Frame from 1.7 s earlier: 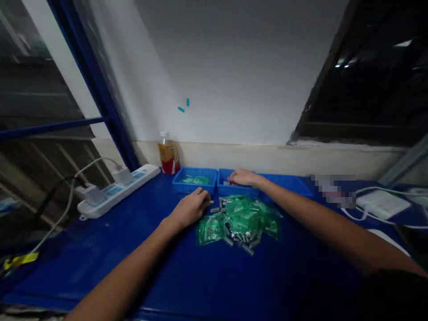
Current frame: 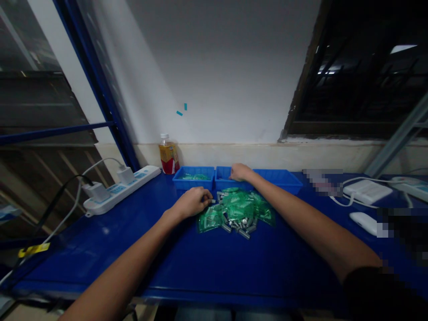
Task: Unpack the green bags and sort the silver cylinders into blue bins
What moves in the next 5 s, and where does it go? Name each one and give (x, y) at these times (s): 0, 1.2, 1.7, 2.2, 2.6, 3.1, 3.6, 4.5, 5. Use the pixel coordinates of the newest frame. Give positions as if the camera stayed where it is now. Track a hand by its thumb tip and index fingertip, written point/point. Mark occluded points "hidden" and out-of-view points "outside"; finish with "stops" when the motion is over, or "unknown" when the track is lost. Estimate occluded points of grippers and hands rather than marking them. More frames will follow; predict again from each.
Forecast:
silver cylinder: (213, 201) (221, 191) (230, 170) hidden hidden hidden hidden hidden hidden
silver cylinder: hidden hidden hidden (213, 194) (211, 188) (218, 188) (221, 191) stops
left hand: (210, 201)/(212, 201) (220, 192)/(220, 191) (214, 200)/(223, 195) (211, 194)/(212, 195) (210, 188)/(210, 188) (220, 192)/(221, 186) (217, 189)/(218, 194) (221, 192)/(223, 187) (218, 188)/(219, 197)
right hand: (228, 178)/(231, 177) (221, 191)/(224, 194) (231, 172)/(233, 172) (229, 176)/(232, 174) (224, 170)/(222, 171) (222, 190)/(221, 192) (222, 197)/(220, 190) (224, 191)/(225, 194) (223, 195)/(222, 190)

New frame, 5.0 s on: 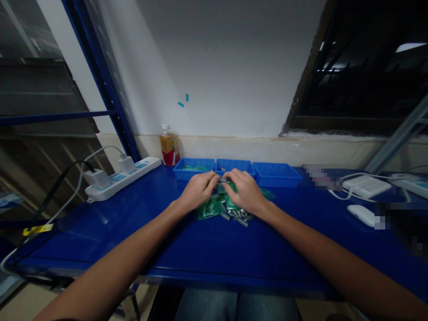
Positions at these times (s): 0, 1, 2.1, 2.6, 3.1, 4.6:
silver cylinder: (222, 179) (222, 179) (230, 166) (224, 170) hidden hidden
left hand: (219, 178)/(219, 186) (221, 183)/(224, 175) (214, 188)/(220, 184) (215, 188)/(216, 186) (214, 187)/(214, 187) (227, 185)/(227, 191)
right hand: (223, 184)/(222, 180) (227, 180)/(226, 185) (232, 166)/(234, 167) (225, 171)/(229, 169) (224, 166)/(223, 165) (233, 192)/(230, 189)

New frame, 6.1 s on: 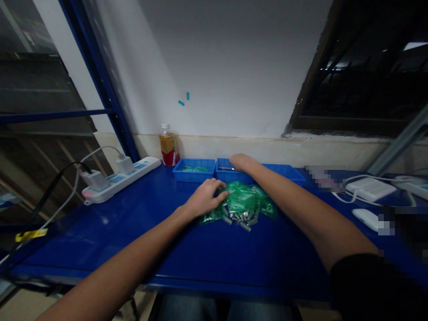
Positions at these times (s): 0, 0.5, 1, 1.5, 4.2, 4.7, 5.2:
green plastic bag: hidden hidden hidden hidden (244, 182) (253, 185) (256, 185)

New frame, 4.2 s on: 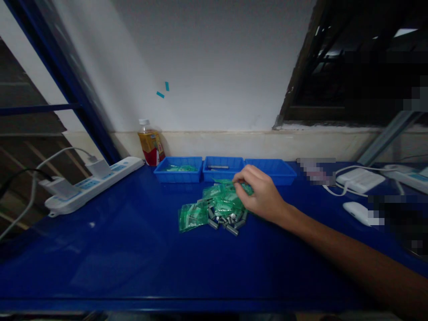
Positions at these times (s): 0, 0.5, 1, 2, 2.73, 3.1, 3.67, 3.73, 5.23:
green plastic bag: (227, 185) (235, 189) (238, 189) (221, 188) (191, 159) (189, 155) hidden hidden hidden
green plastic bag: hidden hidden hidden hidden (224, 186) (229, 188) (232, 179) (231, 177) (189, 158)
right hand: (240, 183)/(235, 185) (249, 195)/(245, 198) (249, 199)/(247, 196) (246, 194)/(229, 183) (237, 205)/(229, 192) (229, 212)/(227, 193) (247, 185)/(242, 182) (248, 185)/(241, 181) (236, 199)/(229, 195)

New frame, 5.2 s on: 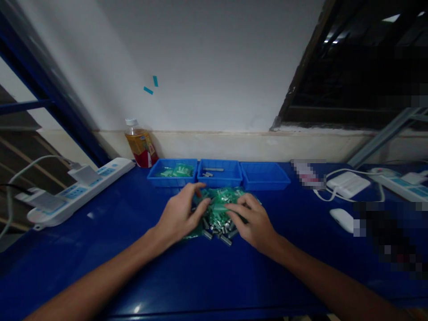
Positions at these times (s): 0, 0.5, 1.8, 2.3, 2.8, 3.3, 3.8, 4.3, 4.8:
green plastic bag: (219, 208) (217, 191) (184, 170) hidden hidden hidden hidden hidden hidden
green plastic bag: hidden hidden (230, 197) (231, 198) (205, 175) (186, 171) (182, 172) hidden hidden
green plastic bag: hidden hidden (218, 213) (218, 213) (218, 213) (219, 213) (213, 205) (187, 170) (182, 171)
left hand: (204, 194)/(200, 185) (210, 198)/(210, 195) unknown
right hand: (230, 213)/(223, 208) (226, 207)/(219, 197) (234, 202)/(233, 210) (241, 200)/(232, 193) (230, 212)/(220, 201) (223, 215)/(221, 203) (225, 227)/(217, 224) (226, 211)/(222, 203) (223, 214)/(219, 211)

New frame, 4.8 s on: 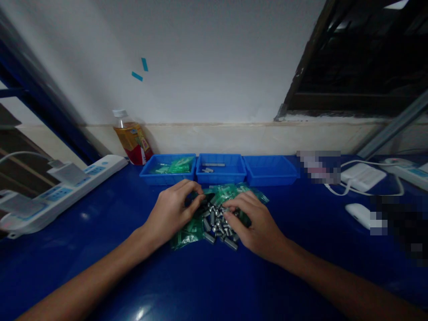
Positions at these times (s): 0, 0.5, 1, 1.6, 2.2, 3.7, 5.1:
green plastic bag: (210, 195) (226, 198) (183, 161) (177, 166) (177, 166) hidden hidden
green plastic bag: hidden hidden (226, 194) (225, 193) (228, 191) (194, 167) (184, 163)
green plastic bag: hidden hidden (261, 200) (243, 203) (243, 214) (245, 203) (241, 195)
left hand: (203, 197)/(203, 197) (218, 205)/(218, 214) (176, 158)/(181, 149) (219, 196)/(219, 188) (218, 190)/(224, 185) (196, 168)/(190, 148) (193, 167)/(191, 170)
right hand: (227, 214)/(223, 211) (238, 209)/(225, 202) (228, 222)/(217, 208) (234, 202)/(232, 194) (238, 194)/(236, 186) (235, 204)/(228, 191) (244, 199)/(238, 191)

